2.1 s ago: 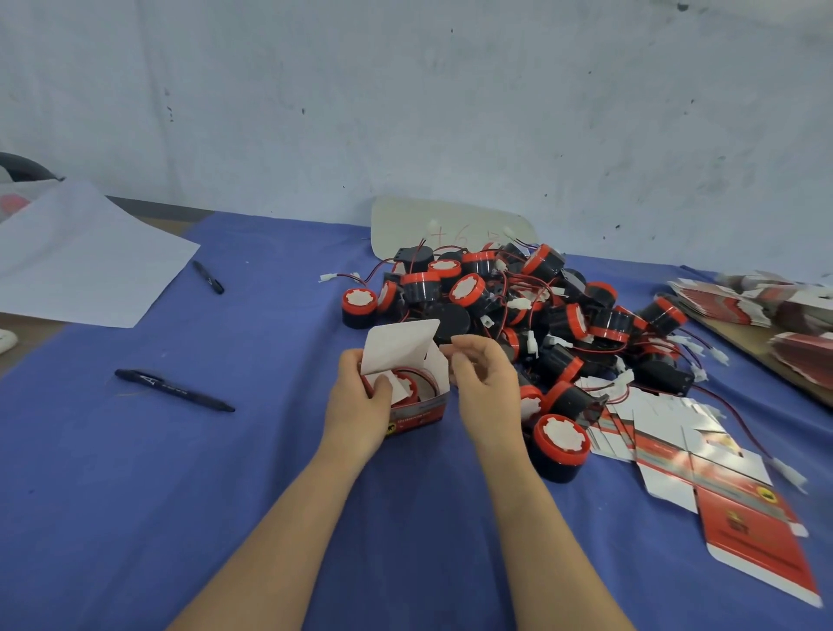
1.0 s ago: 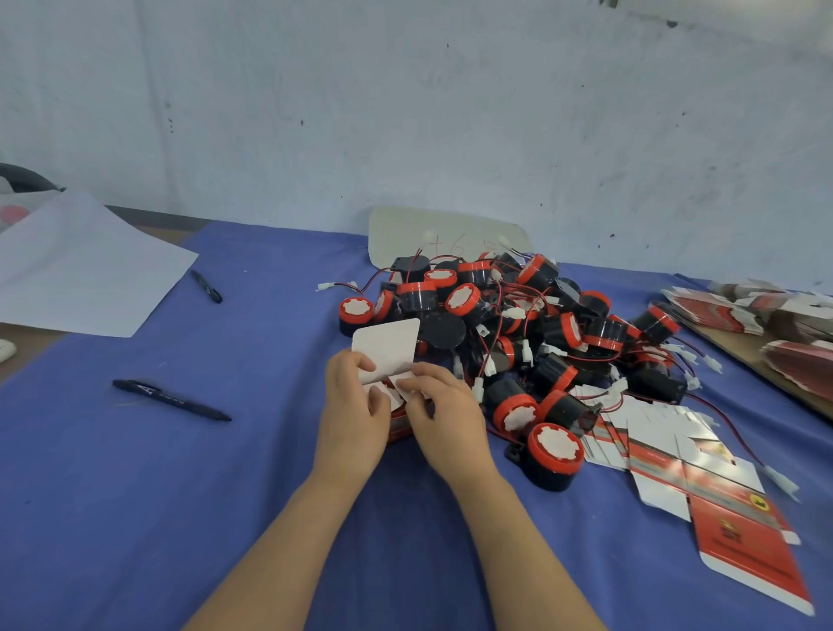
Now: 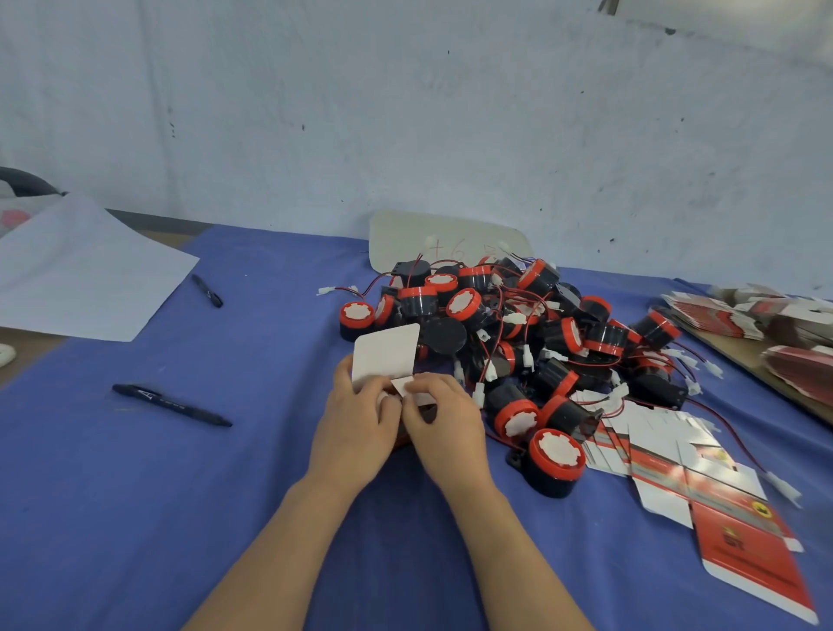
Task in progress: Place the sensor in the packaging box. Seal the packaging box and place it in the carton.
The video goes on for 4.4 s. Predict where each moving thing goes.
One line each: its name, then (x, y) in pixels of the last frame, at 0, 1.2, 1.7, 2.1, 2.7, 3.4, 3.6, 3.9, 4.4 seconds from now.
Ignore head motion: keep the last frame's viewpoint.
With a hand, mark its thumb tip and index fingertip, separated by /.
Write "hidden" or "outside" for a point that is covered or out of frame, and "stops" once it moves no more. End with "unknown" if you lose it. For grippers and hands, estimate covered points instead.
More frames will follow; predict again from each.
red and white packaging box: (397, 393) (400, 416) (406, 414) (403, 413) (403, 416) (437, 379) (768, 361) hidden hidden
left hand: (386, 386)/(393, 383) (365, 404)/(395, 394) (414, 423)/(410, 374) (395, 398)/(405, 376) (384, 394)/(417, 382) (414, 363)/(397, 322) (743, 327)/(701, 267) unknown
right hand: (407, 395)/(404, 383) (394, 424)/(406, 376) (419, 420)/(408, 382) (415, 396)/(411, 380) (410, 398)/(407, 393) (461, 369)/(458, 352) outside unknown

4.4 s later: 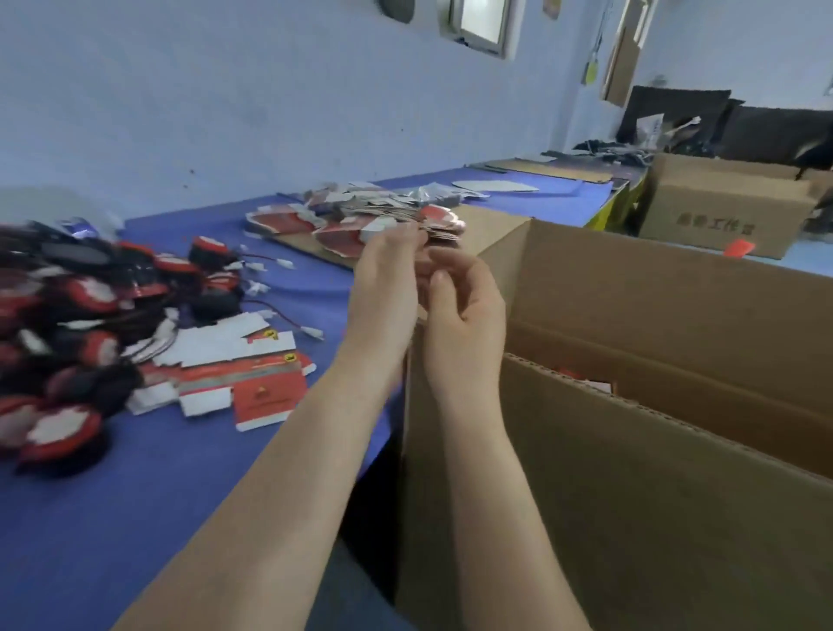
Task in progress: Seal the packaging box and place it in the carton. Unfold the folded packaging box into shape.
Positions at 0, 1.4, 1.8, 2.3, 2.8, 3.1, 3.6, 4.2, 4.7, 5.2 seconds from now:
red and white packaging box: (239, 371) outside outside outside outside outside outside outside outside outside
left hand: (411, 230)/(433, 233) outside outside outside outside outside outside outside outside outside
right hand: (440, 275)/(425, 253) outside outside outside outside outside outside outside outside outside

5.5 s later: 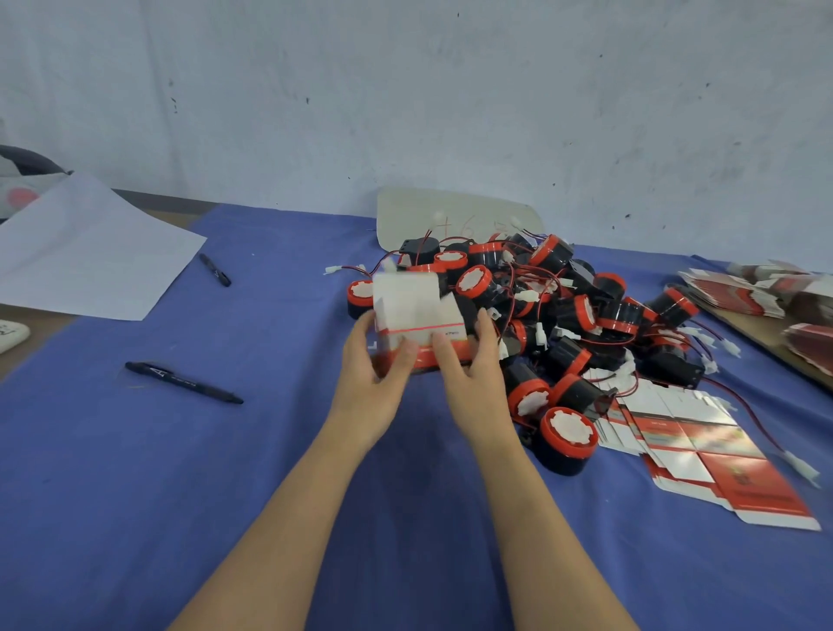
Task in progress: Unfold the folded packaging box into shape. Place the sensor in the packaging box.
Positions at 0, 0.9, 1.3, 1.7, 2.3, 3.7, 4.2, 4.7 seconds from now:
red and white packaging box: (419, 330) (400, 366) (402, 366) (407, 369) (399, 372) (399, 370) (407, 359) (415, 370)
red and black round sensor: (526, 390) (514, 368) (499, 370) (476, 304) (404, 357) (397, 360) (398, 369) (399, 378)
left hand: (411, 337)/(389, 306) (369, 359)/(371, 349) (376, 360)/(372, 350) (372, 341)/(383, 352) (363, 341)/(389, 358) (367, 339)/(392, 343) (391, 343)/(397, 347) (382, 362)/(388, 351)
right hand: (436, 335)/(465, 303) (493, 362)/(514, 351) (474, 373)/(504, 342) (456, 297)/(496, 263) (413, 340)/(414, 325) (386, 368)/(388, 331) (400, 377)/(388, 369) (488, 360)/(495, 388)

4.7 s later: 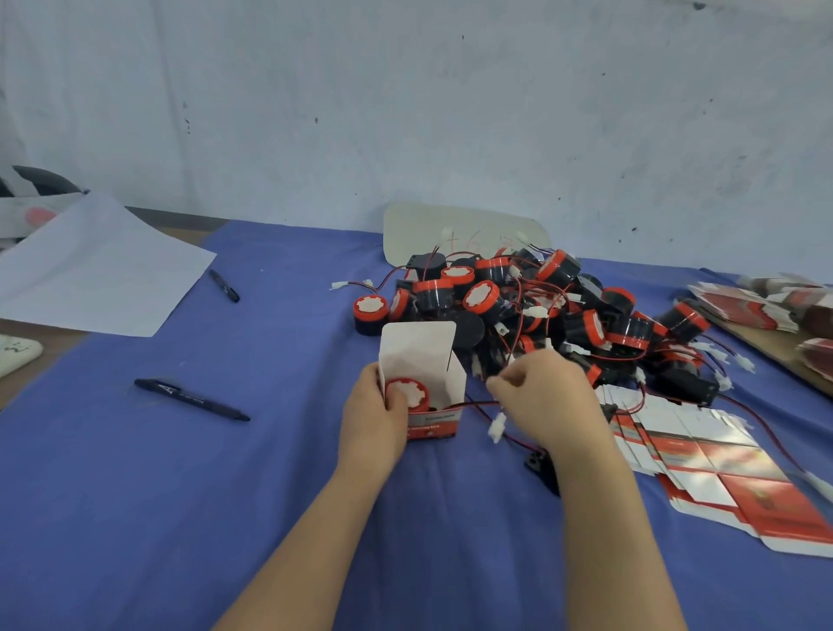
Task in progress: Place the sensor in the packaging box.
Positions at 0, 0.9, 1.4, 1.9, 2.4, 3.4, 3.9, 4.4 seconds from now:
left hand: (390, 379)/(396, 367) (394, 381)/(400, 378) (390, 382)/(398, 379) (393, 380)/(399, 373) (394, 380)/(398, 379) (396, 381)/(400, 373) (396, 383)/(402, 378) (403, 390)/(405, 386)
right hand: (497, 378)/(505, 406) (413, 368)/(425, 372) (436, 357)/(470, 292) (445, 349)/(434, 341) (413, 377)/(410, 351) (430, 375)/(434, 383) (417, 386)/(427, 397) (451, 371)/(456, 382)

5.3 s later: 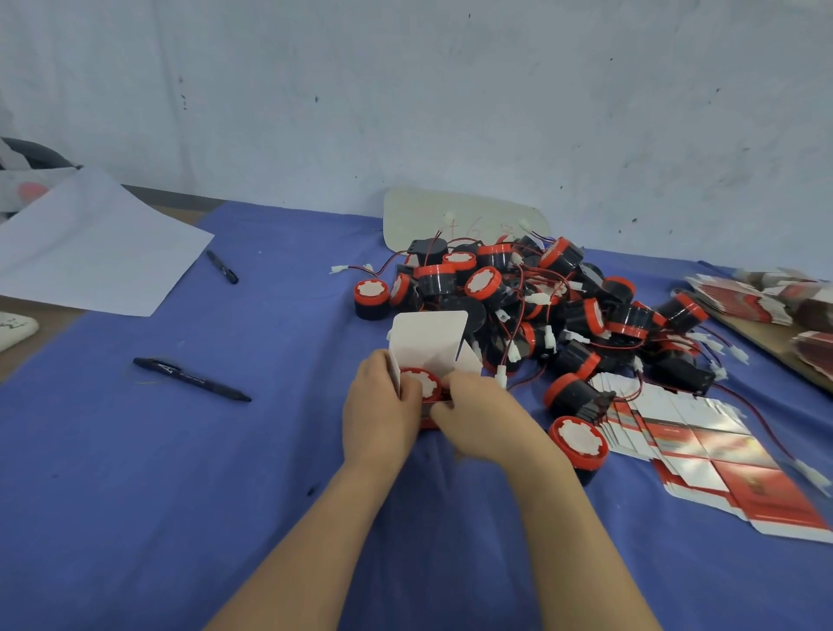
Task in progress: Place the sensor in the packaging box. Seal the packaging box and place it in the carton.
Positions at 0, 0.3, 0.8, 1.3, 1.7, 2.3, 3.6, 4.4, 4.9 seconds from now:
red and white packaging box: (427, 373) (423, 372) (423, 373) (426, 369) (429, 371) (424, 372) (429, 381) (426, 401) (421, 397)
left hand: (403, 374)/(402, 369) (402, 374)/(401, 372) (400, 371)/(400, 368) (412, 370)/(407, 368) (411, 374)/(406, 369) (407, 367)/(404, 367) (405, 365)/(404, 351) (392, 383)/(404, 379) (433, 406)/(429, 360)
right hand: (436, 403)/(442, 411) (435, 383)/(456, 403) (440, 367)/(451, 387) (450, 368)/(442, 370) (466, 366)/(457, 366) (424, 364)/(445, 395) (501, 333)/(479, 328) (427, 407)/(416, 363) (423, 405)/(422, 360)

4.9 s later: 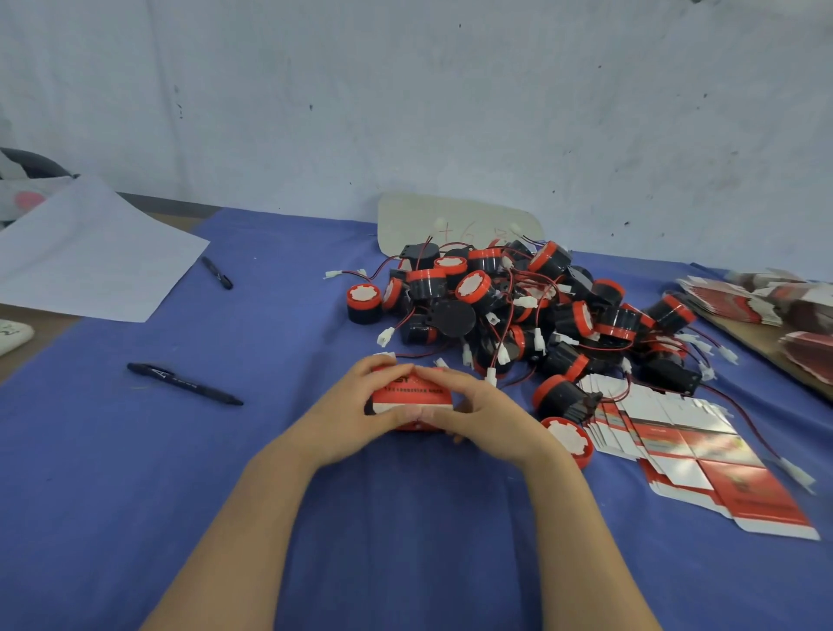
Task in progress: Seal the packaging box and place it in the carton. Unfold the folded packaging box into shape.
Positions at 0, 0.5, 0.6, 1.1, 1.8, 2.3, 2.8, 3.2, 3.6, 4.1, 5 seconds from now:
red and white packaging box: (411, 399) (411, 401) (412, 402) (408, 393) (528, 318) hidden hidden hidden hidden hidden hidden
red and white packaging box: (704, 462) (704, 462) (704, 462) (704, 462) (704, 462) (704, 462) (704, 462) (700, 446) (712, 469) (656, 335) (413, 340)
left hand: (422, 408)/(419, 363) (414, 380)/(413, 361) (411, 378)/(414, 360) (386, 372)/(359, 339) (497, 289)/(495, 255) unknown
right hand: (411, 407)/(411, 362) (423, 381)/(415, 366) (422, 382)/(415, 364) (429, 374)/(424, 357) (561, 312)/(568, 285) unknown

